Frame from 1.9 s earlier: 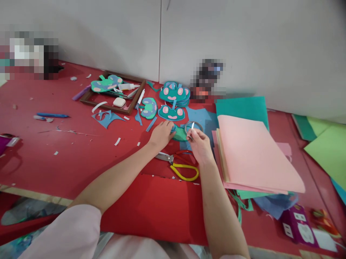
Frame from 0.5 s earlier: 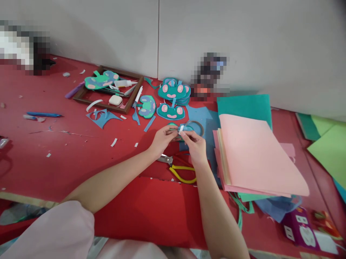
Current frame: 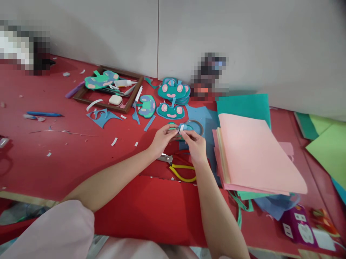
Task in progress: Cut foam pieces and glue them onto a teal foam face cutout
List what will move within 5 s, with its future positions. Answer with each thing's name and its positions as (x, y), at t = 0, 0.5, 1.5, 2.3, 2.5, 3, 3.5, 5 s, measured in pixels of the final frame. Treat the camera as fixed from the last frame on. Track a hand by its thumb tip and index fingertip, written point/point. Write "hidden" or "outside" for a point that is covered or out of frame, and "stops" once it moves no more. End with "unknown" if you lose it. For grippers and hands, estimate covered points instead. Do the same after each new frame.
small blue foam circle: (181, 129) (181, 128) (179, 127) (183, 132) (185, 135) (183, 132) stops
short white tape strip: (181, 128) (182, 128) (178, 127) (183, 135) (185, 135) (183, 131) (182, 132) hidden
left hand: (180, 130)/(178, 128) (180, 130)/(178, 128) (177, 128)/(171, 125) (183, 135)/(181, 130) (185, 134)/(182, 133) (180, 130)/(179, 134) (179, 130)/(177, 132) (179, 133)/(181, 132)
right hand: (182, 132)/(181, 132) (183, 132)/(181, 132) (182, 130)/(181, 141) (188, 133)/(187, 136) (190, 131)/(188, 133) (190, 132)/(186, 135) (188, 134)/(185, 136) (184, 133)/(181, 134)

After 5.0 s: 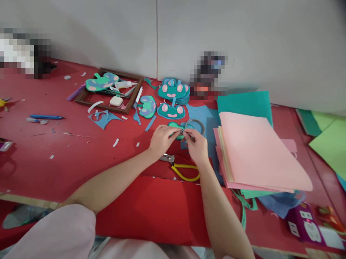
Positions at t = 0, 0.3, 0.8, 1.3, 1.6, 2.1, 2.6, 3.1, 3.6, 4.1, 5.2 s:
small blue foam circle: (182, 132) (182, 131) (181, 128) (185, 125) (184, 125) (181, 127) (179, 128) (180, 128) (179, 129) (180, 130) (179, 125)
left hand: (180, 132)/(182, 131) (180, 132)/(182, 131) (174, 124)/(176, 125) (125, 87)/(128, 87) (129, 86)/(146, 87) (174, 125)/(176, 122) (173, 124)/(175, 124) (172, 125)/(175, 124) (174, 126)/(177, 126) (176, 126)/(176, 125) (174, 125)/(174, 125)

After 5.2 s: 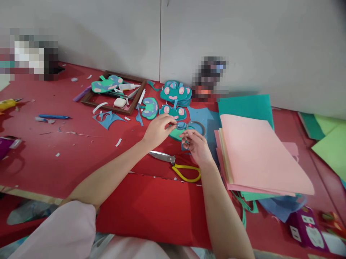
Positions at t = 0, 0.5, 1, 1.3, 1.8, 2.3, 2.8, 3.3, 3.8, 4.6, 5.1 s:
left hand: (175, 126)/(175, 126) (169, 128)/(170, 129) (169, 128)/(170, 129) (170, 127)/(170, 129) (170, 127)/(170, 129) (171, 128)/(170, 129) (171, 130)/(172, 127) (171, 130)/(173, 127) (173, 130)/(174, 126) (176, 131)/(177, 129) (185, 129)/(183, 128)
right hand: (190, 132)/(187, 134) (182, 131)/(180, 133) (179, 128)/(178, 128) (177, 127)/(179, 130) (177, 126)/(179, 130) (177, 126)/(179, 130) (177, 127)/(181, 131) (177, 128)/(181, 131) (181, 125)/(178, 129) (195, 133)/(196, 135) (195, 131)/(197, 133)

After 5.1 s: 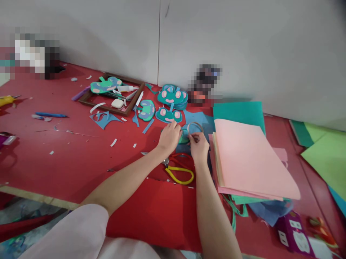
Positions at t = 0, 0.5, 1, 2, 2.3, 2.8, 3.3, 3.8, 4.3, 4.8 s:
thin roll of double-sided tape: (195, 131) (200, 126) (195, 123) (195, 123) (187, 122) (188, 124) (187, 125) (191, 126) stops
left hand: (180, 132)/(179, 131) (186, 130)/(187, 130) (189, 125)/(188, 127) (189, 134)/(190, 132) (189, 128)/(193, 125) (188, 128)/(191, 117) (185, 123)/(186, 122) (185, 126)/(183, 127) (184, 129)/(185, 131) (181, 128)/(183, 130)
right hand: (190, 134)/(191, 136) (194, 132)/(195, 131) (186, 135)/(187, 135) (197, 132)/(194, 133) (184, 136)/(182, 136) (184, 135)/(184, 137) (183, 136)/(183, 135) (188, 133)/(187, 135) stops

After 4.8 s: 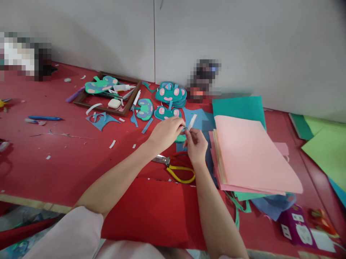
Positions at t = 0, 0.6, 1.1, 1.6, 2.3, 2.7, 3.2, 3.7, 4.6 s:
thin roll of double-sided tape: (191, 124) (191, 125) (189, 124) (186, 126) (183, 127) (183, 127) (193, 126) (195, 124) (193, 123)
short white tape strip: hidden hidden hidden hidden hidden hidden (187, 126) (180, 117) hidden
left hand: (182, 127)/(183, 128) (145, 89)/(158, 88) (176, 111)/(176, 111) (181, 121)/(182, 122) (181, 121)/(182, 123) (181, 121)/(181, 123) (182, 122)/(183, 124) (180, 116)/(179, 121) (168, 108)/(165, 104)

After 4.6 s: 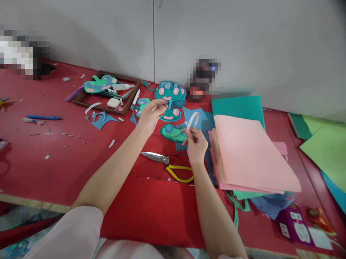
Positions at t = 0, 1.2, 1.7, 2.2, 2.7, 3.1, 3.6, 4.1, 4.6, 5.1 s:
left hand: (167, 108)/(165, 103) (117, 85)/(120, 76) (137, 88)/(151, 81) (179, 129)/(181, 127) (179, 123)/(178, 125) (179, 123)/(183, 118) (180, 126)/(179, 127) (176, 114)/(180, 111) (180, 127)/(182, 126) (181, 128)/(182, 128)

